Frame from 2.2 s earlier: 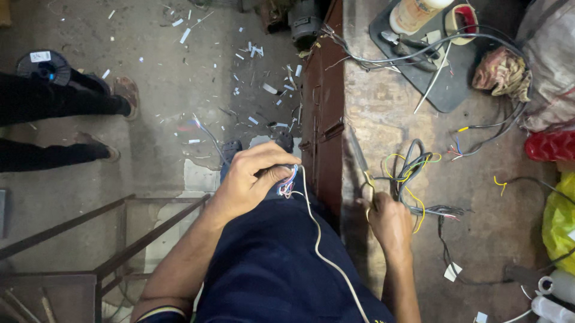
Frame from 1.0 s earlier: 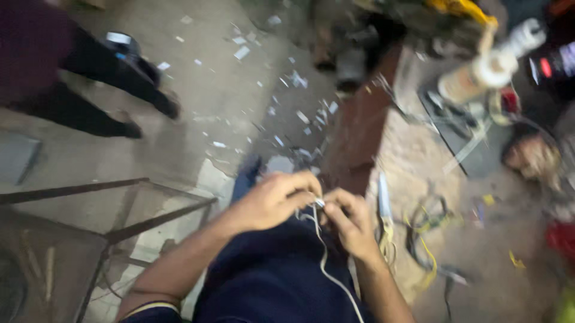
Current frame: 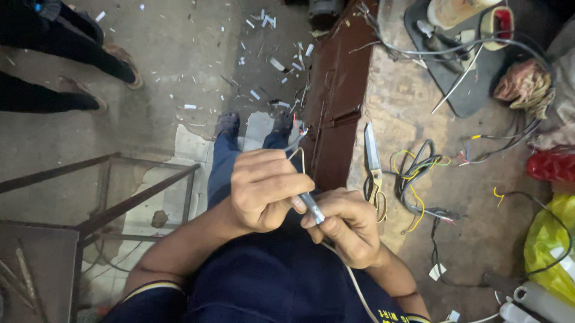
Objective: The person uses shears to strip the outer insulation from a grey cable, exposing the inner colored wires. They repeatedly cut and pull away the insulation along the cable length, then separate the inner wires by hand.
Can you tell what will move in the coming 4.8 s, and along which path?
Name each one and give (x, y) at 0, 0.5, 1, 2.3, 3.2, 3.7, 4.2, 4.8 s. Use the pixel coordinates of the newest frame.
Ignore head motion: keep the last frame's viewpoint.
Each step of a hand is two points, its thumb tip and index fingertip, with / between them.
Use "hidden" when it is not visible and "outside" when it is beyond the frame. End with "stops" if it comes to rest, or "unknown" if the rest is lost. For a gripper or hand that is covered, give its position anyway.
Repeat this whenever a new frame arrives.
grey cable with exposed colored wires: (310, 205) (320, 223) (322, 229) (324, 235) (324, 235) (328, 240) (329, 245) (322, 238)
left hand: (310, 197)/(307, 184) (314, 227)/(315, 209) (313, 236)/(318, 218) (314, 237)/(323, 222) (324, 233)/(321, 223) (319, 231)/(320, 234) (325, 228)/(327, 236) (310, 225)/(321, 222)
right hand: (325, 221)/(308, 223) (326, 226)/(339, 215) (330, 217)/(346, 215) (329, 231)/(335, 223) (328, 239)/(335, 226) (346, 227)/(335, 241) (330, 252)/(338, 237) (328, 248)/(340, 239)

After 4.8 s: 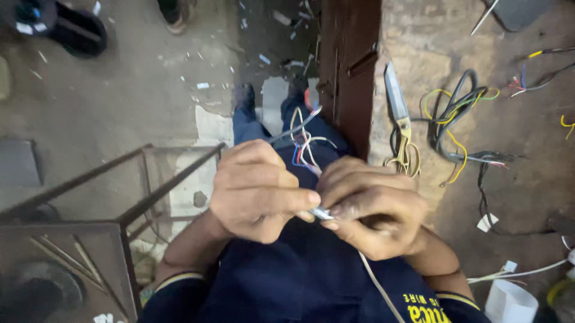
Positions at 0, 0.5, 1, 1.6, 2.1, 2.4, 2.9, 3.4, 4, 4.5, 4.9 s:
grey cable with exposed colored wires: (318, 213) (307, 140) (180, 7) outside outside outside (202, 52) (266, 110) (321, 154) (316, 158) (333, 151)
brass-handled shears: (402, 126) (402, 126) (402, 126) (402, 126) (402, 126) (401, 136) (395, 130) (469, 172) (366, 225) (368, 218) (370, 210)
left hand: (306, 200)/(312, 196) (305, 149)/(321, 138) outside outside outside outside (219, 80)/(238, 49) (306, 156)/(328, 120) (316, 203)/(354, 182) (327, 207)/(362, 175) (334, 197)/(363, 172)
right hand: (327, 222)/(337, 212) (327, 161)/(337, 163) (364, 132)/(350, 128) (357, 135)/(354, 148) (362, 146)/(356, 153) (393, 147)/(402, 133) (387, 140)/(409, 111) (451, 175)/(419, 153) (345, 220)/(332, 225) (346, 215)/(333, 220) (347, 207)/(340, 215)

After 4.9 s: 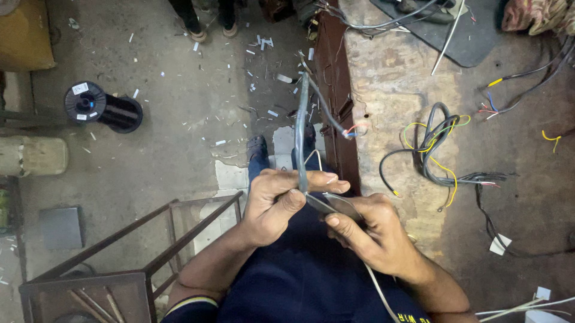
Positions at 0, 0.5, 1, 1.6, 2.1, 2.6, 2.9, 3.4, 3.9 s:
grey cable with exposed colored wires: (300, 161) (303, 164) (303, 165) (296, 172) (276, 178) (279, 191) (273, 194) (280, 189) (282, 190)
brass-handled shears: (338, 209) (343, 201) (336, 198) (340, 201) (344, 201) (342, 202) (349, 205) (350, 203) (343, 207)
left hand: (301, 195)/(331, 179) (310, 180)/(324, 174) (306, 181)/(321, 175) (313, 177)/(315, 181) (313, 191)/(307, 186) (315, 196)/(305, 191) (309, 204)/(303, 199) (318, 200)/(312, 196) (321, 199)/(318, 195)
right hand: (330, 217)/(328, 228) (333, 210)/(327, 222) (322, 202)/(324, 204) (328, 206)/(326, 211) (328, 205)/(323, 214) (328, 209)/(330, 207) (332, 218)/(326, 214) (331, 215)/(335, 217) (332, 213)/(339, 210)

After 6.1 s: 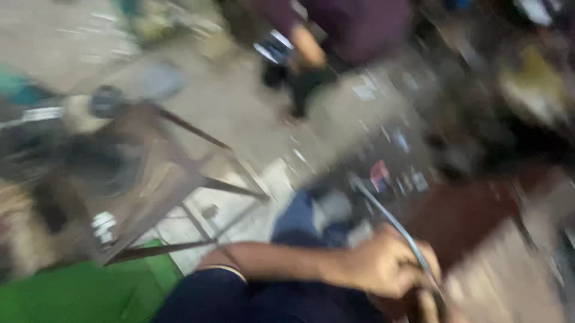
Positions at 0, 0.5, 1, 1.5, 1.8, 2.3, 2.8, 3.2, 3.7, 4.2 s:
grey cable with exposed colored wires: (411, 244) (414, 260) (408, 269) (415, 269) (402, 267) (403, 273) (397, 271) (398, 273) (421, 271) (412, 265)
brass-handled shears: (433, 301) outside outside outside outside outside outside outside outside (427, 318)
left hand: (429, 278)/(433, 281) (450, 296)/(454, 294) (443, 302)/(447, 300) (442, 306)/(446, 298) (429, 299)/(426, 298) (432, 297)/(434, 301) (420, 302)/(421, 299) (420, 302)/(420, 302) (433, 288)/(428, 286) (431, 286)/(428, 288)
right hand: (421, 287)/(419, 287) (444, 317)/outside (429, 315)/outside (430, 306)/(436, 315) outside outside outside (421, 321)/outside (423, 313)/(428, 318) (418, 313)/(430, 318)

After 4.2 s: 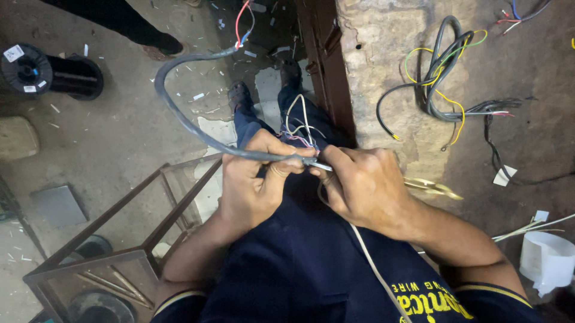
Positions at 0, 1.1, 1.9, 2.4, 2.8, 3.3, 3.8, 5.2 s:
grey cable with exposed colored wires: (262, 156) (267, 177) (272, 189) (273, 185) (272, 161) (254, 183) (262, 186) (268, 175)
brass-handled shears: (328, 168) (336, 168) (352, 175) (337, 170) (336, 164) (354, 173) (347, 179) (340, 168)
left hand: (292, 153)/(294, 155) (307, 159)/(299, 158) (308, 166)/(304, 165) (311, 158)/(310, 160) (305, 163)/(296, 156) (288, 165)/(293, 175) (300, 163)/(306, 172) (307, 155)/(299, 155)
right hand: (318, 173)/(329, 164) (337, 178)/(341, 162) (354, 184)/(341, 158) (340, 182)/(349, 161) (332, 171)/(348, 156) (336, 187)/(340, 176) (333, 185)/(340, 176) (346, 180)/(336, 159)

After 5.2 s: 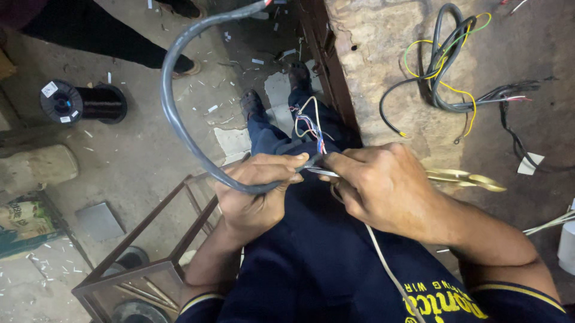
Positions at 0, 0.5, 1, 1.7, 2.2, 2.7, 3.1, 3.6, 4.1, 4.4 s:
grey cable with exposed colored wires: (259, 189) (257, 189) (257, 154) (206, 121) (195, 146) (193, 188) (193, 198) (208, 191) (224, 194) (223, 199)
brass-handled shears: (334, 174) (332, 175) (330, 152) (308, 94) (314, 124) (322, 166) (312, 178) (315, 175) (313, 170) (319, 167)
left hand: (297, 165)/(287, 167) (298, 165)/(288, 167) (286, 153)/(290, 153) (236, 131)/(225, 125) (223, 152)/(210, 150) (225, 179)/(213, 189) (225, 183)/(216, 199) (244, 175)/(234, 190) (259, 168)/(248, 180) (262, 166)/(247, 178)
right hand: (342, 186)/(329, 166) (337, 183)/(335, 172) (341, 164)/(335, 145) (309, 104)/(308, 83) (369, 90)/(366, 85) (316, 179)/(318, 175) (304, 189)/(307, 183) (306, 184)/(312, 180) (318, 180)/(314, 164) (314, 169)/(317, 158)

